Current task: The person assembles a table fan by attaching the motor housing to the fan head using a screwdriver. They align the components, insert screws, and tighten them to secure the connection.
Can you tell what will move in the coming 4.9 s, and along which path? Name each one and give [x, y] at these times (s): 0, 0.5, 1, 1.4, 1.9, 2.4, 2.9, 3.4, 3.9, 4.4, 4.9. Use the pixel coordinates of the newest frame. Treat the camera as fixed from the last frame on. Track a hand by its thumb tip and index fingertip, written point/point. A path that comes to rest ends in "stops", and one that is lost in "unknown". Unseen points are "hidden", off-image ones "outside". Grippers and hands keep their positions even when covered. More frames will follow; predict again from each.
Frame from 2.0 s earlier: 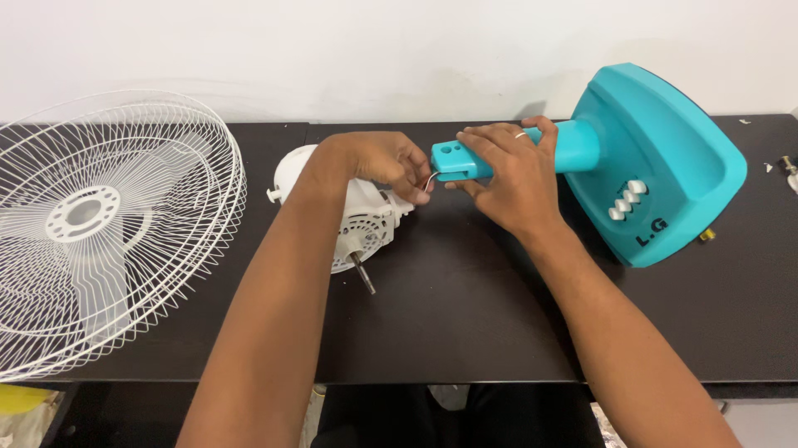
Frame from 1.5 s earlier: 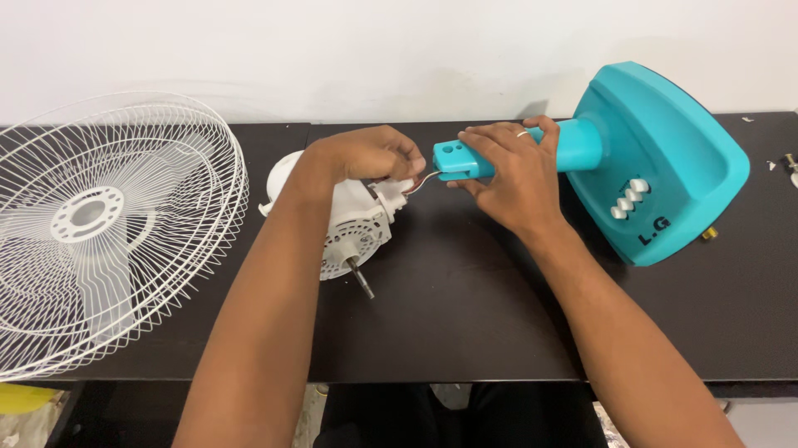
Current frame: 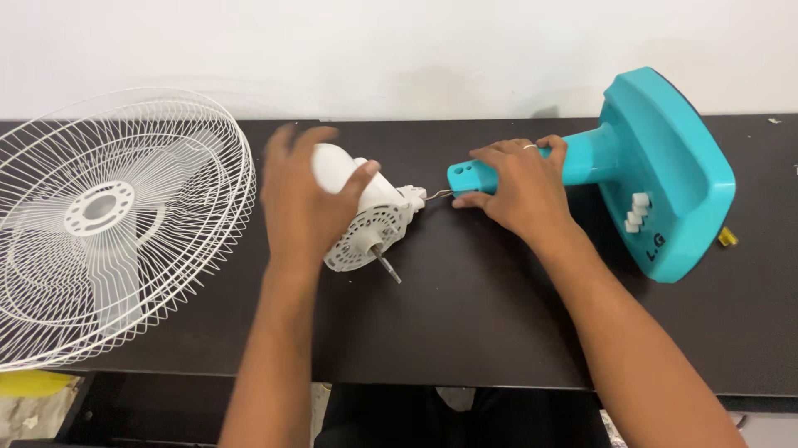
teal fan base with stand: [623, 165] [613, 169] stops
white fan motor housing: [359, 209] [351, 203] [346, 199] [352, 199] [352, 203] [368, 213] [361, 208] [361, 207] [358, 212] stops
left hand: [373, 164]/[327, 128] [347, 183]/[312, 152] [330, 179]/[318, 157] [334, 179]/[321, 156] [348, 178]/[315, 123] [442, 209]/[438, 163] [422, 183]/[425, 182] [422, 181]/[427, 179] [423, 192]/[424, 183] [425, 199]/[430, 165] [422, 176]/[427, 177]
right hand: [459, 205]/[476, 158] [422, 191]/[428, 200] [410, 200]/[404, 201] [412, 204]/[409, 194] [414, 207]/[414, 190] [496, 142]/[452, 154] [462, 150]/[464, 133] [471, 201]/[475, 153] [461, 189]/[474, 139] [456, 191]/[469, 141] [458, 187]/[473, 136]

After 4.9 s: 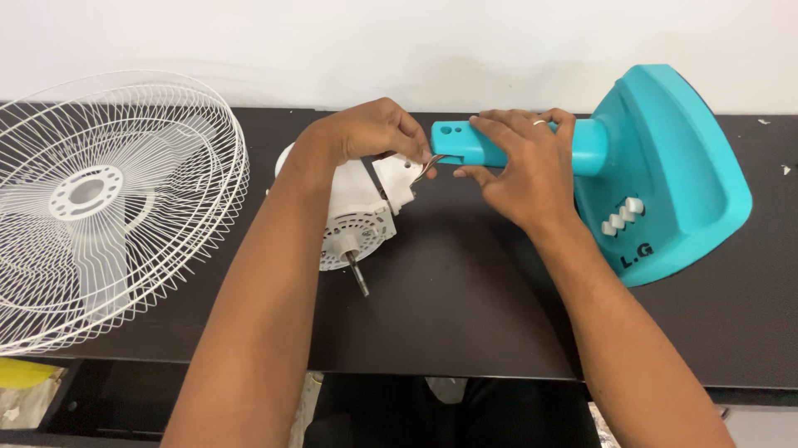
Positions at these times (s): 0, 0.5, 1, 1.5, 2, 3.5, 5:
teal fan base with stand: [620, 159] [617, 156] [619, 158] [616, 159] [607, 158] [587, 137] [589, 138]
white fan motor housing: [352, 204] [348, 204] [347, 208] [348, 210] [353, 211] [357, 215] [370, 234]
left hand: [420, 163]/[425, 164] [419, 172]/[422, 141] [407, 167]/[421, 148] [406, 153]/[418, 143] [411, 153]/[427, 149] [449, 133]/[412, 179] [458, 173]/[406, 193]
right hand: [457, 176]/[476, 123] [458, 187]/[463, 131] [463, 192]/[462, 138] [462, 191]/[460, 141] [468, 180]/[456, 147] [482, 168]/[452, 133] unknown

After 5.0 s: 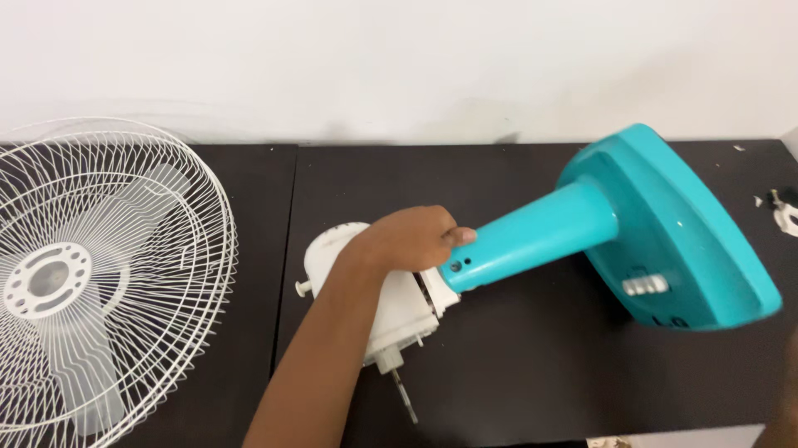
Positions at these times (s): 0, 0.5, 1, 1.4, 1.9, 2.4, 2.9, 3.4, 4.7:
teal fan base with stand: [620, 224] [630, 227] [631, 231] [624, 224] [625, 205] [628, 192] [628, 191] [624, 193] [635, 234]
yellow screwdriver: hidden hidden hidden [465, 201] [465, 216] [456, 222] [465, 230] [457, 236] [513, 253]
left hand: [475, 235]/[423, 256] [470, 231]/[433, 252] [470, 231]/[435, 256] [465, 231]/[443, 241] [460, 241]/[455, 241] [460, 240]/[467, 239] [441, 249]/[439, 258] [446, 241]/[446, 254] [454, 300]/[454, 265]

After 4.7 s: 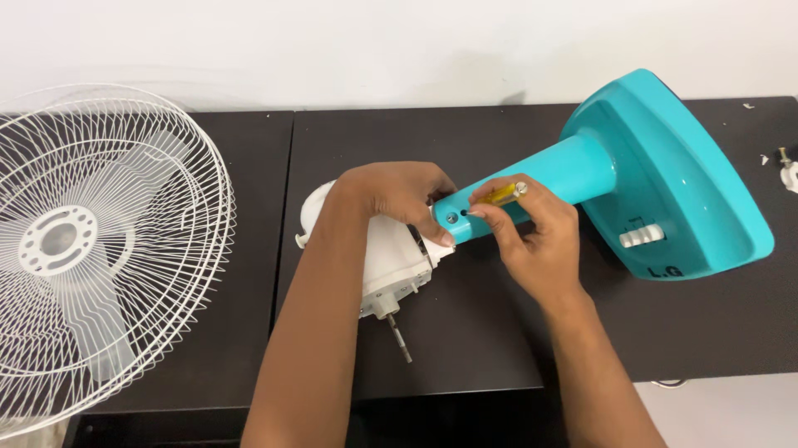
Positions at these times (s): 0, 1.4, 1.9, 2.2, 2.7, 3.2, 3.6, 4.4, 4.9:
teal fan base with stand: [623, 177] [629, 170] [624, 169] [625, 168] [624, 168] [623, 168] [621, 165] [621, 164] [600, 156]
white fan motor housing: [387, 255] [380, 260] [380, 259] [381, 260] [381, 260] [381, 259] [385, 261] [380, 262] [388, 271]
yellow screwdriver: [499, 195] [532, 218] [540, 224] [544, 227] [510, 223] [488, 208] [579, 219] [508, 233] [504, 258]
left hand: [445, 248]/[448, 220] [442, 247]/[449, 202] [438, 245]/[446, 203] [436, 245]/[445, 201] [438, 245]/[446, 202] [437, 246]/[444, 203] [433, 245]/[441, 207] [463, 168]/[442, 185] [446, 254]/[450, 204]
right hand: [476, 203]/[480, 200] [505, 215]/[515, 203] [512, 220]/[526, 207] [517, 222]/[532, 209] [486, 220]/[497, 203] [476, 212]/[480, 199] [547, 219]/[574, 195] [512, 250]/[520, 245] [512, 270]/[516, 262]

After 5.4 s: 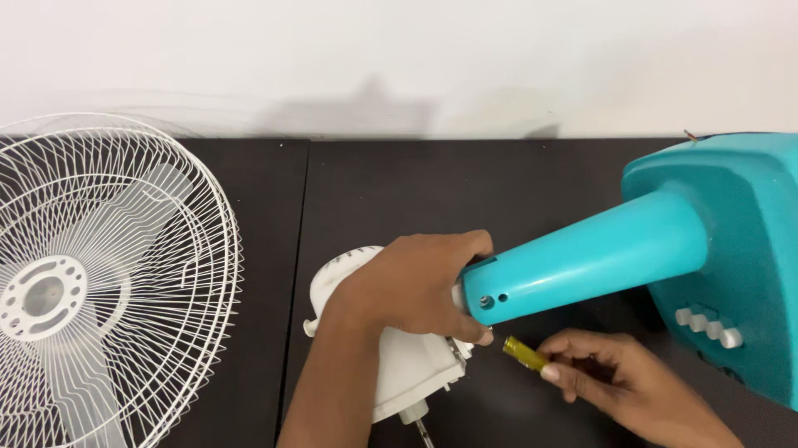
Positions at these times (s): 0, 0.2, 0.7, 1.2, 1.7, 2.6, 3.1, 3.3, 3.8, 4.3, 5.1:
teal fan base with stand: [692, 249] [697, 247] [704, 244] [702, 244] [700, 241] [691, 239] [700, 243] [695, 240] [696, 234] [685, 241] [717, 262]
white fan motor housing: [401, 361] [402, 358] [406, 357] [408, 349] [411, 343] [408, 347] [408, 347] [406, 342] [407, 334] [390, 346] [374, 328]
yellow screwdriver: [529, 356] [529, 358] [636, 355] [526, 318] [511, 294] [581, 327] [574, 330] [572, 325] [568, 343] [572, 350] [588, 360]
left hand: [479, 347]/[478, 276] [481, 347]/[479, 272] [485, 349]/[482, 274] [483, 346]/[479, 273] [482, 349]/[480, 274] [480, 344]/[479, 272] [481, 349]/[481, 274] [480, 347]/[478, 273] [480, 348]/[480, 271] [516, 324]/[501, 229] outside
right hand: [537, 369]/[540, 367] [546, 381]/[542, 372] [606, 366]/[621, 343] [502, 329]/[511, 297] [493, 311]/[503, 282] [584, 340]/[602, 335] [569, 345]/[581, 323] [588, 346]/[592, 329] [567, 359]/[574, 345] [574, 368]/[595, 345] outside

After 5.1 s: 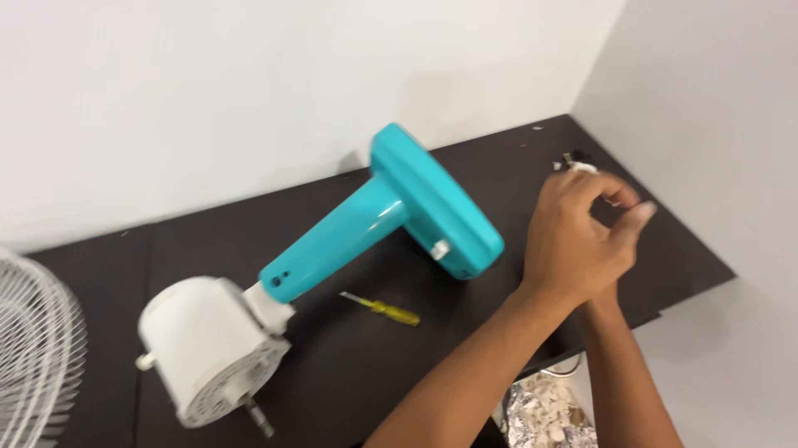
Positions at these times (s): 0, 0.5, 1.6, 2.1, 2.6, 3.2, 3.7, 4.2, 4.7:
small metal bolt: [569, 159] [569, 159] hidden [557, 225] [519, 313] [372, 306] [372, 304] [369, 306] [373, 293]
left hand: [644, 207]/[622, 208] [578, 224]/[571, 196] [550, 182]/[547, 176] [543, 238]/[554, 220] [516, 305]/[514, 305] [356, 312]/[362, 305] [352, 312]/[360, 303] [353, 310]/[358, 297] [350, 314]/[361, 310]
right hand: [583, 219]/[558, 205] [604, 210]/[627, 207] [623, 208]/[624, 207] [630, 197]/[635, 198] [577, 256]/[574, 254] [384, 312]/[387, 299] [374, 315]/[372, 298] [375, 314]/[374, 306] [384, 301]/[384, 295]

